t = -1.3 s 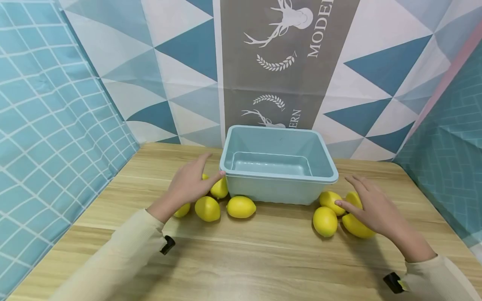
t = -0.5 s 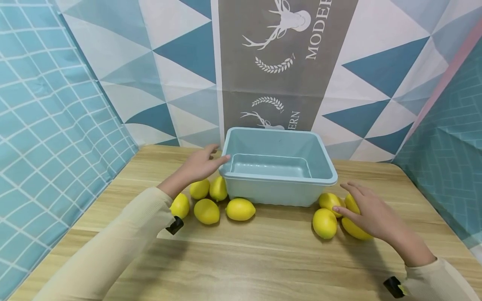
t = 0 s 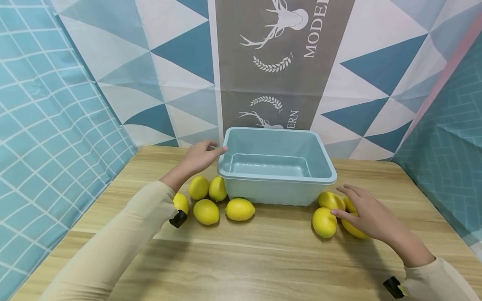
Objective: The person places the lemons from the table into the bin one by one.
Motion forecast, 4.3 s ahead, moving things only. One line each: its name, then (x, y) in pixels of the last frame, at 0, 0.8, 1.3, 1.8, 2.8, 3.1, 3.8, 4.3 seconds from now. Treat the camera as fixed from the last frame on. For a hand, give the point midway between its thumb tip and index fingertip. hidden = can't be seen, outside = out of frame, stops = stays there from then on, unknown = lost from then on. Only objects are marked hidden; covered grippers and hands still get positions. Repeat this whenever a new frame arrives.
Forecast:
right hand: (332, 201) (328, 205) (328, 210) (326, 213) (323, 220) (321, 222) (318, 228) (316, 232)

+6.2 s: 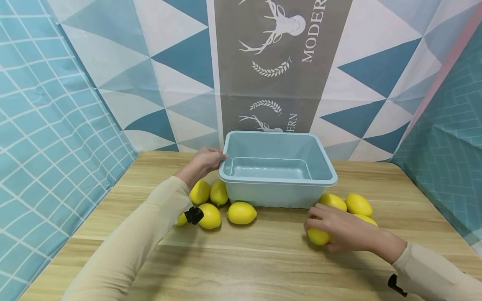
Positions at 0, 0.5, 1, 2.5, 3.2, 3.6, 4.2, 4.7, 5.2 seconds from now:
yellow lemon: (319, 233) (319, 225) (320, 218) (316, 196) (304, 168) (302, 160) (307, 155) (303, 154) (296, 153)
right hand: (313, 241) (313, 233) (312, 226) (307, 203) (297, 174) (296, 168) (300, 162) (297, 162) (291, 161)

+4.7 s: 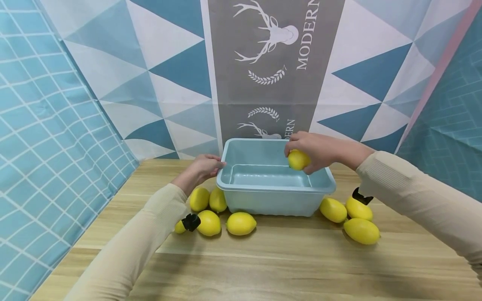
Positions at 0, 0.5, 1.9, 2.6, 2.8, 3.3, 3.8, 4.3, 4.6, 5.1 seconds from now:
yellow lemon: (299, 159) (293, 158) (276, 158) (279, 163) (286, 164) (291, 167) (292, 187) stops
right hand: (294, 167) (288, 165) (272, 164) (276, 167) (279, 169) (283, 172) (288, 164) (302, 166) (308, 168) (322, 174)

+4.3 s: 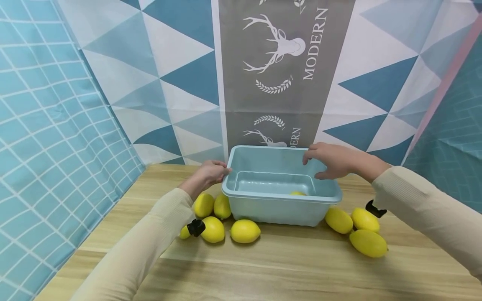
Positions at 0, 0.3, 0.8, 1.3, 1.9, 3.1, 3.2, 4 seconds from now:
yellow lemon: (368, 243) (368, 243) (368, 243) (368, 243) (368, 243) (368, 243) (368, 243) (371, 253)
right hand: (308, 173) (314, 176) (328, 182) (338, 194) (357, 231) (359, 255) (359, 256) (361, 262)

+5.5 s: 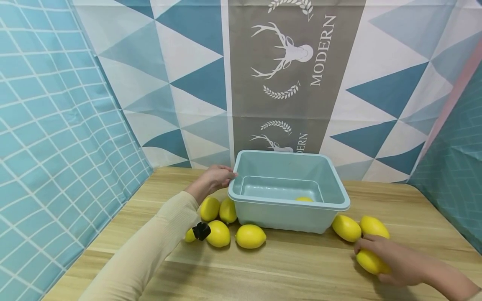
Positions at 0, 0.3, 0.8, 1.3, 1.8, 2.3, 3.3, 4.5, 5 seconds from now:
yellow lemon: (374, 261) (368, 258) (360, 256) (357, 255) (352, 252) (346, 244) (342, 239) (332, 216) (330, 209)
right hand: (364, 268) (359, 265) (350, 264) (348, 263) (343, 258) (339, 250) (334, 251) (323, 226) (323, 218)

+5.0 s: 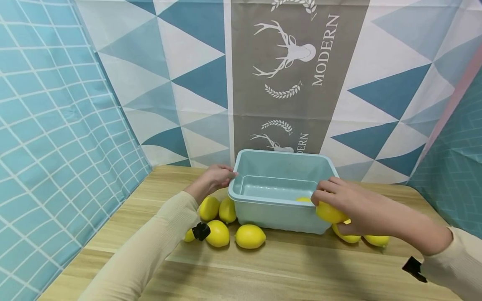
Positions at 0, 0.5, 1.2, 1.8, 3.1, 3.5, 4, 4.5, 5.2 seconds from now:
yellow lemon: (332, 210) (330, 201) (323, 191) (320, 184) (306, 169) (301, 163) (298, 169) (297, 172) (299, 193)
right hand: (325, 219) (323, 211) (318, 202) (315, 195) (303, 179) (297, 170) (295, 176) (295, 178) (295, 170)

